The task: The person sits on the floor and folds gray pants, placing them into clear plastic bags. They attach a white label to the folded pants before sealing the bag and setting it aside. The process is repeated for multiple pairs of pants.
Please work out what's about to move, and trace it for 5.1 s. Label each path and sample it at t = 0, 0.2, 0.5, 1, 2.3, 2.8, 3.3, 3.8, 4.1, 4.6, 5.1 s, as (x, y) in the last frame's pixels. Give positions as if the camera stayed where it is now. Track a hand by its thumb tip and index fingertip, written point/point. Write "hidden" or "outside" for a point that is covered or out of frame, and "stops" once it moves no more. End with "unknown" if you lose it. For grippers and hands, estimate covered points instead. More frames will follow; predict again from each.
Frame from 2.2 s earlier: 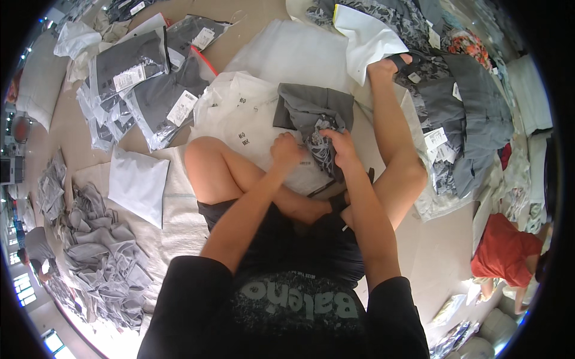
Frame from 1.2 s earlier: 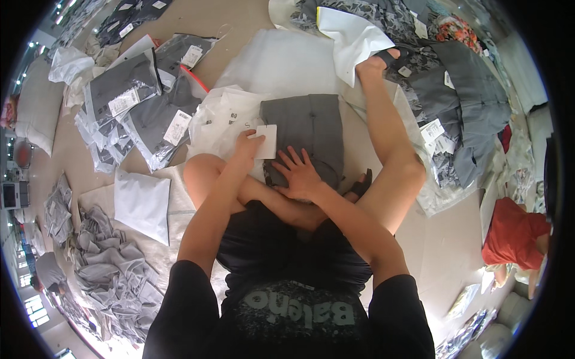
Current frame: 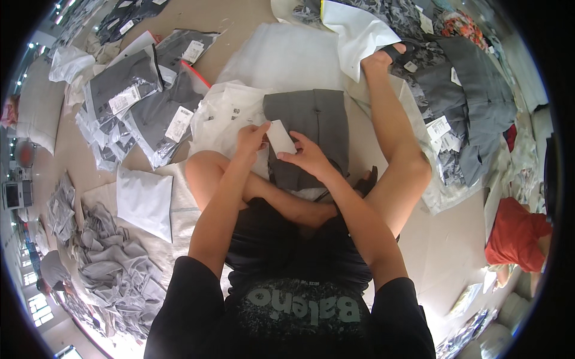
gray garment with patterned trim: (307, 136) (307, 136) (307, 136) (307, 136) (307, 136) (307, 138) (304, 138) (304, 138) (312, 130) (342, 113) (352, 138)
white barcode tag: (280, 138) (279, 137) (290, 135) (290, 136) (269, 145) (280, 142) (275, 140) (280, 144) (304, 142) (357, 138) hidden
clear plastic bag with black zipper: (235, 124) (235, 124) (235, 124) (235, 124) (235, 124) (235, 124) (235, 124) (235, 124) (235, 124) (281, 137) (308, 112)
left hand: (267, 121)/(266, 131) (266, 118)/(268, 127) (278, 118)/(279, 128) (278, 121)/(276, 130) (268, 129)/(272, 132) (276, 131)/(265, 132) (280, 125)/(279, 129) (288, 134)/(280, 124) (316, 145)/(304, 129) (290, 136)/(281, 114) (307, 169)/(309, 154)
right hand: (285, 149)/(291, 135) (288, 144)/(283, 144) (294, 145)/(286, 144) (296, 141)/(293, 146) (282, 150)/(278, 143) (333, 125)/(351, 113) (320, 126)/(323, 126) (312, 131)/(323, 124) (297, 131)/(320, 119) (342, 100)/(341, 99) (334, 138)/(330, 123)

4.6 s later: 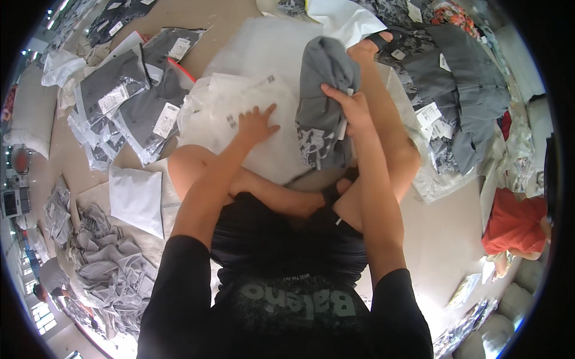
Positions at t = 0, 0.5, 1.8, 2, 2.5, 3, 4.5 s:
gray garment with patterned trim: (326, 101) (334, 124) (291, 150) (282, 164) (287, 129) (300, 127) (272, 99)
white barcode tag: (343, 126) hidden hidden hidden hidden hidden (255, 111)
clear plastic bag with black zipper: (262, 126) (266, 101) (248, 95) (253, 96) (287, 92) (293, 86) (264, 95)
left hand: (277, 127)/(269, 106) (295, 160)/(297, 145) (245, 113)/(245, 108) (250, 119)/(250, 116) (291, 147)/(303, 141) (261, 153)/(262, 143) (262, 159)/(260, 159)
right hand: (327, 88)/(326, 88) (318, 125)/(315, 112) (285, 169)/(288, 155) (280, 174)/(280, 162) (280, 142)/(286, 139) (293, 116)/(295, 119) (276, 136)/(280, 112)

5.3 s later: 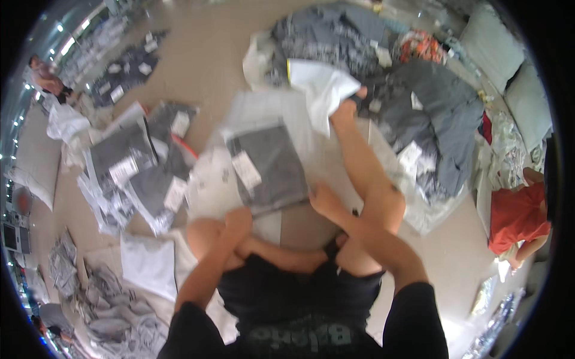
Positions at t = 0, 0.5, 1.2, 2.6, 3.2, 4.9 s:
gray garment with patterned trim: (268, 166) (267, 170) (273, 169) (98, 133) (124, 153) (124, 153)
white barcode tag: (246, 170) (244, 173) (249, 174) (90, 145) (125, 164) (125, 164)
clear plastic bag with black zipper: (267, 166) (266, 172) (272, 171) (96, 135) (123, 153) (123, 153)
gray garment with patterned trim: (442, 112) (442, 112) (442, 112) (442, 112) (442, 112) (226, 177)
left hand: (247, 218)/(245, 218) (292, 217)/(291, 210) (280, 213)/(279, 210) (92, 152)/(96, 150) (254, 205)/(252, 205) (215, 202)/(216, 201)
right hand: (308, 195)/(314, 194) (300, 210)/(303, 216) (309, 197)/(314, 202) (304, 206)/(298, 204) (363, 149)/(361, 141) (288, 176)/(281, 157)

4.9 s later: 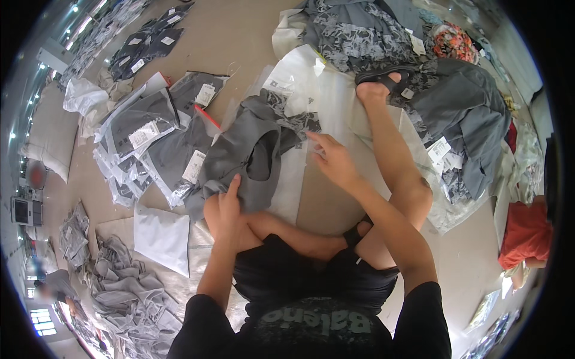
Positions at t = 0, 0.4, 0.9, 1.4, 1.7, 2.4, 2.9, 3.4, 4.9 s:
gray garment with patterned trim: (250, 153) (243, 171) (256, 167) (308, 75) (303, 76) (300, 56) (296, 60) (302, 44) (310, 143)
white barcode tag: hidden hidden hidden hidden hidden hidden (263, 225) (315, 194) hidden
left hand: (237, 177)/(238, 176) (165, 186)/(175, 187) (205, 197)/(192, 193) (140, 86)/(141, 72) (151, 72)/(162, 61) (131, 55)/(135, 46) (170, 22)/(178, 22) outside (286, 108)/(270, 101)
right hand: (316, 157)/(311, 135) (268, 164)/(264, 156) (257, 122)/(264, 113) unknown

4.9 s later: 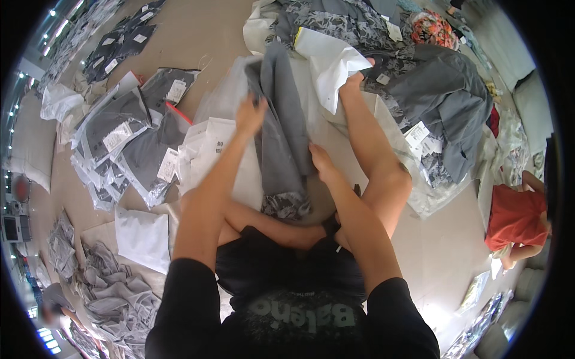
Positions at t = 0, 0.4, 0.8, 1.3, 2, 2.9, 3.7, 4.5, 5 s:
gray garment with patterned trim: (283, 135) (279, 137) (282, 136) (281, 136) (283, 135) (288, 134) (288, 163) (296, 164) (298, 162)
left hand: (256, 101)/(240, 95) (285, 170)/(281, 153) (287, 173)/(291, 159) (285, 173)/(292, 159) (285, 172)/(293, 158) (300, 149)/(303, 137) (257, 162)/(257, 153) (277, 172)/(260, 172) (281, 172)/(279, 173)
right hand: (303, 140)/(298, 145) (306, 140)/(311, 132) (288, 137)/(291, 132) (299, 150)/(301, 149) (336, 163)/(337, 163) (288, 76)/(304, 73) (331, 153)/(320, 149) (318, 138)/(331, 120) (284, 186)/(287, 156)

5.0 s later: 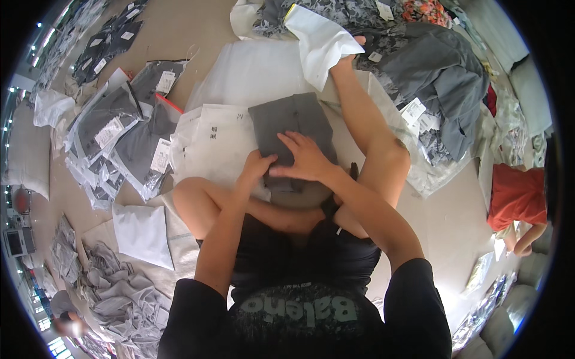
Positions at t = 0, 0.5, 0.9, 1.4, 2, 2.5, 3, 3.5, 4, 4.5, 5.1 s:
gray garment with patterned trim: (293, 142) (292, 131) (292, 126) (290, 124) (291, 142) (290, 141) (287, 139) (300, 125) (305, 124) (265, 153) (257, 166)
white barcode tag: hidden hidden (284, 169) (282, 170) (256, 150) (271, 152) (278, 143) (315, 122) (328, 118) (286, 147) (277, 160)
clear plastic bag with red zipper: (226, 144) (226, 144) (226, 144) (226, 144) (226, 144) (226, 144) (226, 144) (241, 155) (243, 133) (235, 116) (238, 125)
left hand: (276, 153)/(275, 154) (272, 158)/(266, 164) (278, 148)/(280, 148) (287, 162)/(274, 157) (256, 144)/(250, 144) (271, 150)/(262, 145) (286, 149)/(276, 145) (256, 164)/(249, 143) (247, 181)/(247, 168) (258, 160)/(260, 154) (238, 146)/(244, 146)
right hand: (280, 167)/(281, 135) (303, 147)/(296, 132) (295, 156)/(291, 132) (300, 143)/(298, 129) (290, 182)/(282, 169) (299, 135)/(312, 124) (282, 142)/(296, 134) (300, 131)/(304, 128) (310, 129)/(307, 122) (276, 167)/(272, 151) (276, 184)/(260, 162)

